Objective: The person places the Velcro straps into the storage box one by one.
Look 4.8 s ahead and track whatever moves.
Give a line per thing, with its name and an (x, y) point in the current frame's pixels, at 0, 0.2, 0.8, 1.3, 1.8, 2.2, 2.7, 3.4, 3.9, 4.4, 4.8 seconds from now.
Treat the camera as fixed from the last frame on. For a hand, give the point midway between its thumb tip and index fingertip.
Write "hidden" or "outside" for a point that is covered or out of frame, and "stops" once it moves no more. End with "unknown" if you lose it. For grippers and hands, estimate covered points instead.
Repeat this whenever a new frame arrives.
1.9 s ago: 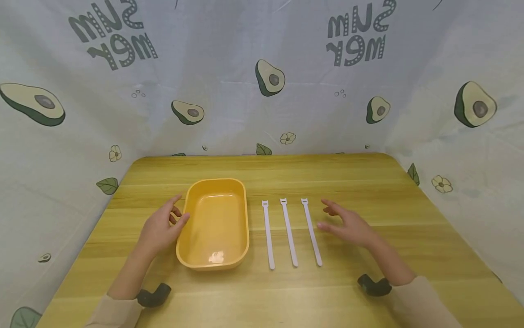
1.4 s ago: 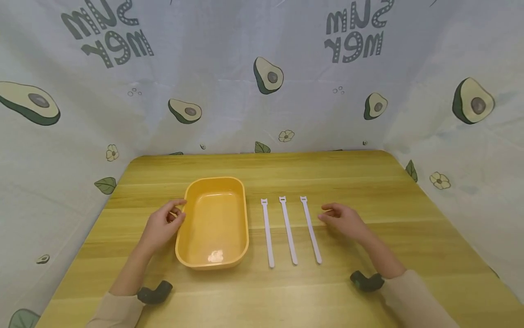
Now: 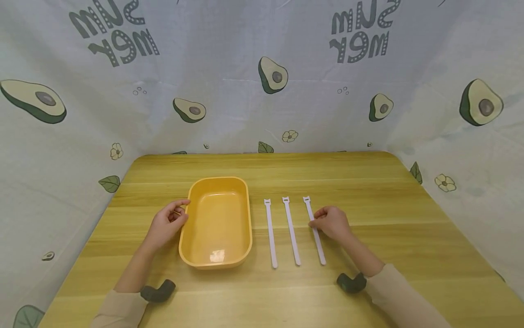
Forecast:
white Velcro strap: (315, 231) (314, 230) (312, 223) (295, 219) (274, 218) (259, 217) (239, 213) (216, 214) (208, 216) (206, 223) (207, 226)
right hand: (323, 224) (323, 224) (320, 214) (304, 210) (283, 208) (268, 206) (249, 203) (225, 203) (216, 206) (215, 213) (215, 217)

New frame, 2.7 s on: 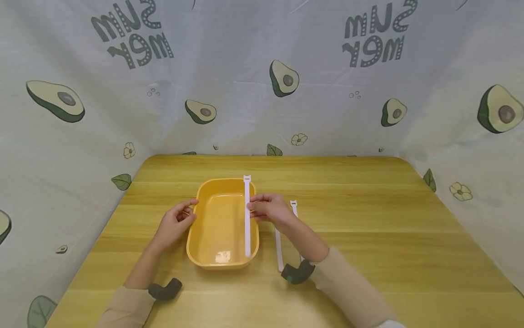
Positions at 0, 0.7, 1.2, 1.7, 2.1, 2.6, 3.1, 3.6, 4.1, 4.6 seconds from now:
white Velcro strap: (247, 215) (225, 215) (217, 216) (214, 223) (215, 226) (217, 228) (217, 229) stops
right hand: (257, 205) (233, 204) (225, 207) (223, 214) (223, 218) (226, 222) (228, 223) (227, 224) (225, 224) (223, 218)

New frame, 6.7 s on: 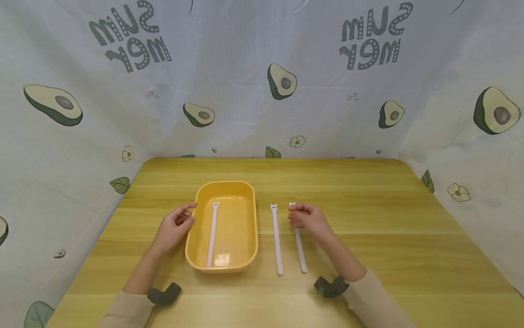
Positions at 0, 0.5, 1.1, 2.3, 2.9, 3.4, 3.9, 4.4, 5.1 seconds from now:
white Velcro strap: (298, 237) (298, 237) (297, 236) (284, 228) (272, 229) (261, 229) (250, 226) (240, 219) (223, 218)
right hand: (300, 213) (309, 224) (307, 227) (300, 218) (290, 216) (279, 216) (269, 214) (257, 209) (239, 207)

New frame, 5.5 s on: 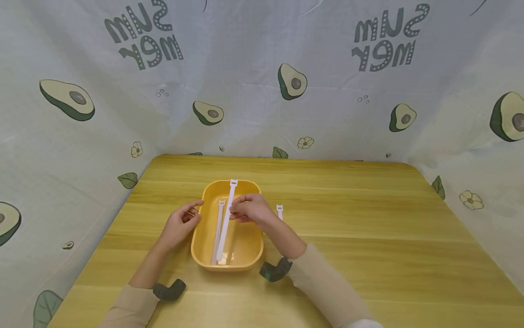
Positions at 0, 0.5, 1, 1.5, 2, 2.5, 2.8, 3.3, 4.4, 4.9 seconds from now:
white Velcro strap: (227, 220) (223, 220) (224, 224) (227, 228) stops
right hand: (238, 208) (233, 209) (235, 214) (240, 219) (241, 225) (241, 225) (238, 225) (238, 224) (237, 211) (251, 217)

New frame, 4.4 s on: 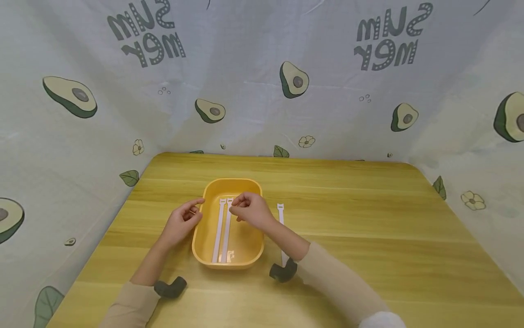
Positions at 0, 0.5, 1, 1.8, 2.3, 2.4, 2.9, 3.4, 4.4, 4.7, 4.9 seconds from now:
white Velcro strap: (282, 219) (282, 219) (282, 219) (282, 219) (281, 236) (281, 237) (281, 237) (280, 237) (271, 225) (268, 223) (264, 221)
right hand: (239, 210) (254, 215) (270, 217) (292, 220) (293, 226) (293, 227) (291, 227) (292, 227) (285, 215) (281, 212) (278, 211)

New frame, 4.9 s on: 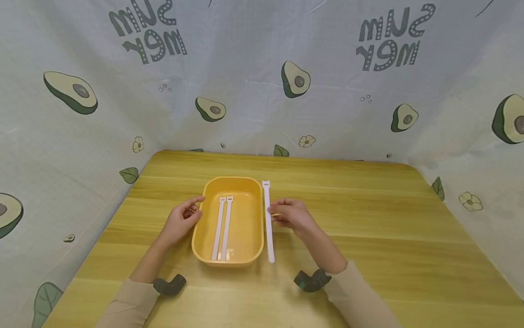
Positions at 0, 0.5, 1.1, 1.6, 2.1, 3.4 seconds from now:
white Velcro strap: (269, 220) (258, 219) (243, 219) (230, 218) (226, 220) (231, 228)
right hand: (279, 210) (269, 209) (253, 207) (239, 206) (235, 209) (246, 215)

